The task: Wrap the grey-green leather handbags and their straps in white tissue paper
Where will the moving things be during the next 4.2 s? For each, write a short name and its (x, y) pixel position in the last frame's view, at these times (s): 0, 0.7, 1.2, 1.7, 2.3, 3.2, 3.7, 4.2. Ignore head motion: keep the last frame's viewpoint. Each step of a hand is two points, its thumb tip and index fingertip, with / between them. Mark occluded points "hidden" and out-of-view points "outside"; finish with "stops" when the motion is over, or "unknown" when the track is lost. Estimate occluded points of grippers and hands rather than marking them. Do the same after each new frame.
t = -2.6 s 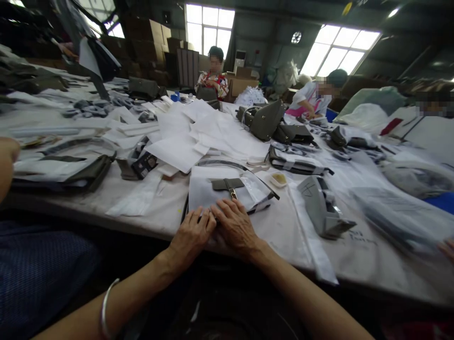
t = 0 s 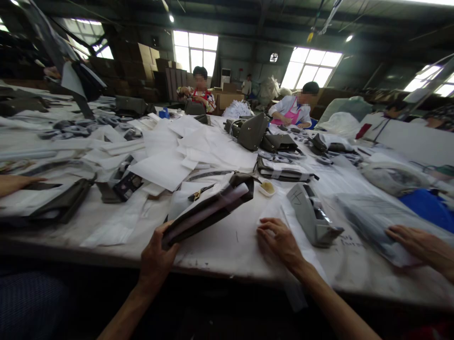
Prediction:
grey-green handbag with gold clasp: (208, 206) (203, 200) (216, 206) (232, 217) (235, 217) (237, 216) (238, 216) (241, 216)
long white tissue strip: (284, 260) (242, 254) (224, 255) (234, 268) (230, 223) (227, 183) (221, 187) (221, 210)
left hand: (173, 238)/(171, 223) (173, 234)/(164, 224) (172, 241)/(175, 224) (214, 245)/(221, 236) (217, 247)/(224, 238) (220, 245)/(227, 236) stops
right hand: (260, 229)/(258, 232) (223, 226)/(223, 211) (230, 217)/(226, 210) (262, 221)/(257, 216) (225, 198)/(232, 198) (214, 182)/(216, 180) (222, 174)/(224, 186) (215, 203)/(222, 216)

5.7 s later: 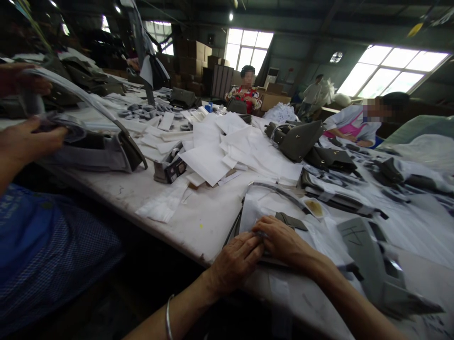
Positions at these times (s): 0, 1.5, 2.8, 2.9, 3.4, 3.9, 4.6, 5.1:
grey-green handbag with gold clasp: (287, 233) (291, 238) (294, 244) (294, 241) (296, 241) (302, 238) (306, 248) (307, 247)
long white tissue strip: (260, 227) (267, 228) (265, 230) (264, 228) (266, 226) (273, 220) (246, 215) (242, 220)
left hand: (259, 259)/(268, 247) (251, 256)/(260, 244) (252, 248)/(254, 244) (252, 251)/(256, 245) (250, 247)/(255, 242) (260, 239)/(267, 232) (230, 245)/(233, 229) (229, 241)/(233, 228)
right hand: (266, 239)/(254, 239) (267, 232)/(264, 231) (261, 258)/(254, 250) (264, 258)/(254, 247) (265, 257)/(257, 241) (271, 245)/(266, 233) unknown

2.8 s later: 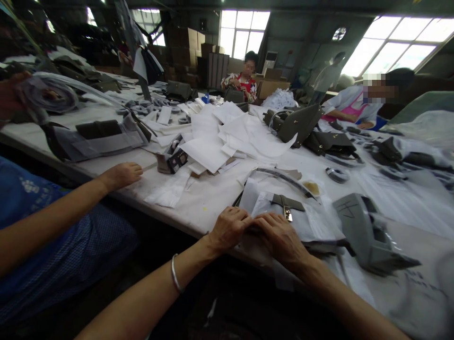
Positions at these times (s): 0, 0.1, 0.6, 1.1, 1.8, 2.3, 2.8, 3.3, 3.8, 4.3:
grey-green handbag with gold clasp: (287, 217) (287, 215) (289, 215) (294, 211) (293, 213) (292, 212) (278, 208) (274, 213) stops
long white tissue strip: (261, 208) (260, 206) (262, 204) (267, 198) (241, 192) (237, 197) (243, 196) (245, 271) (245, 225) (243, 224)
left hand: (250, 224)/(252, 220) (250, 227)/(253, 221) (248, 223)/(252, 219) (256, 214)/(262, 208) (228, 219)/(230, 205) (227, 215)/(229, 203) (235, 212)/(245, 202) (237, 232)/(243, 227) (235, 234)/(244, 227) (240, 247)/(242, 224)
right hand: (258, 232)/(251, 225) (261, 231)/(251, 223) (262, 231)/(254, 218) (266, 219)/(261, 210) unknown

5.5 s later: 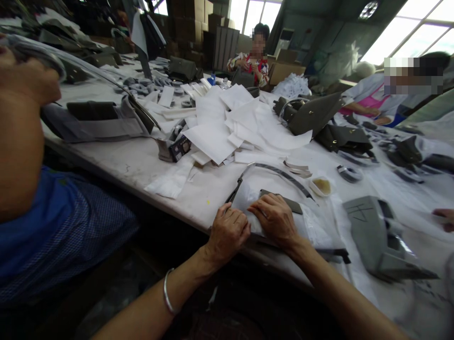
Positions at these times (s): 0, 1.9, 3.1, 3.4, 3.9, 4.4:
grey-green handbag with gold clasp: (287, 215) (280, 212) (278, 217) (277, 215) (279, 223) (277, 219)
long white tissue strip: (254, 217) (255, 207) (250, 208) stops
left hand: (248, 222)/(247, 227) (251, 231)/(257, 224) stops
right hand: (250, 206)/(251, 211) (437, 253)/(438, 255) (342, 251)/(343, 245) (264, 222)/(265, 222) (244, 211)/(244, 216) (258, 193)/(257, 185)

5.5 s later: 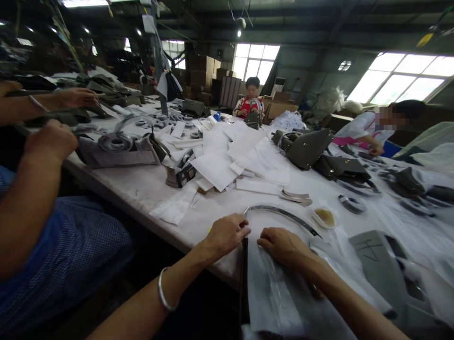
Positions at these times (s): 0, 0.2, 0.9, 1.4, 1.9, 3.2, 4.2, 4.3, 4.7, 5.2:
grey-green handbag with gold clasp: (298, 297) (297, 277) (276, 251) (279, 244) (284, 252) (287, 247) (293, 267) (293, 266) (292, 261) (292, 257)
long white tissue strip: (277, 293) (274, 295) hidden hidden (258, 257) hidden (268, 274) (268, 274) (266, 267) (266, 265)
coiled tissue-wrapped strap: (351, 205) (351, 205) (351, 205) (351, 205) (351, 205) (331, 193) (264, 229) (260, 223) (258, 215) (259, 214)
left hand: (248, 229)/(248, 226) (253, 216)/(251, 208) (255, 210)/(258, 208) (255, 213)/(257, 210) (258, 212)/(258, 210) (256, 210)/(257, 211) (256, 207)/(258, 209) (255, 204)/(257, 207) (255, 207)/(254, 203) (256, 207)/(254, 204)
right hand: (259, 237)/(263, 245) (253, 235)/(254, 243) (244, 196)/(242, 197) (260, 187)/(255, 186) (269, 192)/(265, 193) (330, 196)/(334, 196) (269, 221)/(260, 219) (266, 214)/(256, 210) (263, 203)/(260, 200) (307, 204)/(305, 202)

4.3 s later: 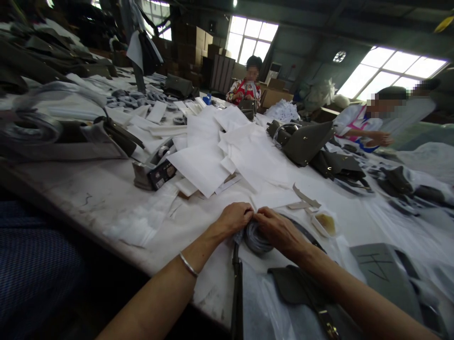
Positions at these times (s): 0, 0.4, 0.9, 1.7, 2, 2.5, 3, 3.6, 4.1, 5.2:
grey-green handbag with gold clasp: (299, 299) (298, 292) (299, 287) (299, 285) (299, 287) (299, 286) (296, 286) stops
long white tissue strip: (268, 310) (264, 299) (265, 296) stops
coiled tissue-wrapped strap: (258, 238) (256, 226) (256, 224) (255, 224) (255, 224) (254, 225) (252, 229) stops
short paper band: (305, 196) (305, 196) (302, 197) (295, 197) (295, 197) (272, 195) (265, 204) (273, 206) (269, 209) (258, 207)
right hand: (264, 225)/(253, 219) (260, 211)/(257, 206) (307, 208)/(304, 205) (305, 206)/(297, 201) (304, 204)/(298, 203) (281, 200)/(278, 202) (258, 218)/(257, 216) (260, 219)/(258, 216) (259, 222)/(260, 223) (258, 216)/(256, 216)

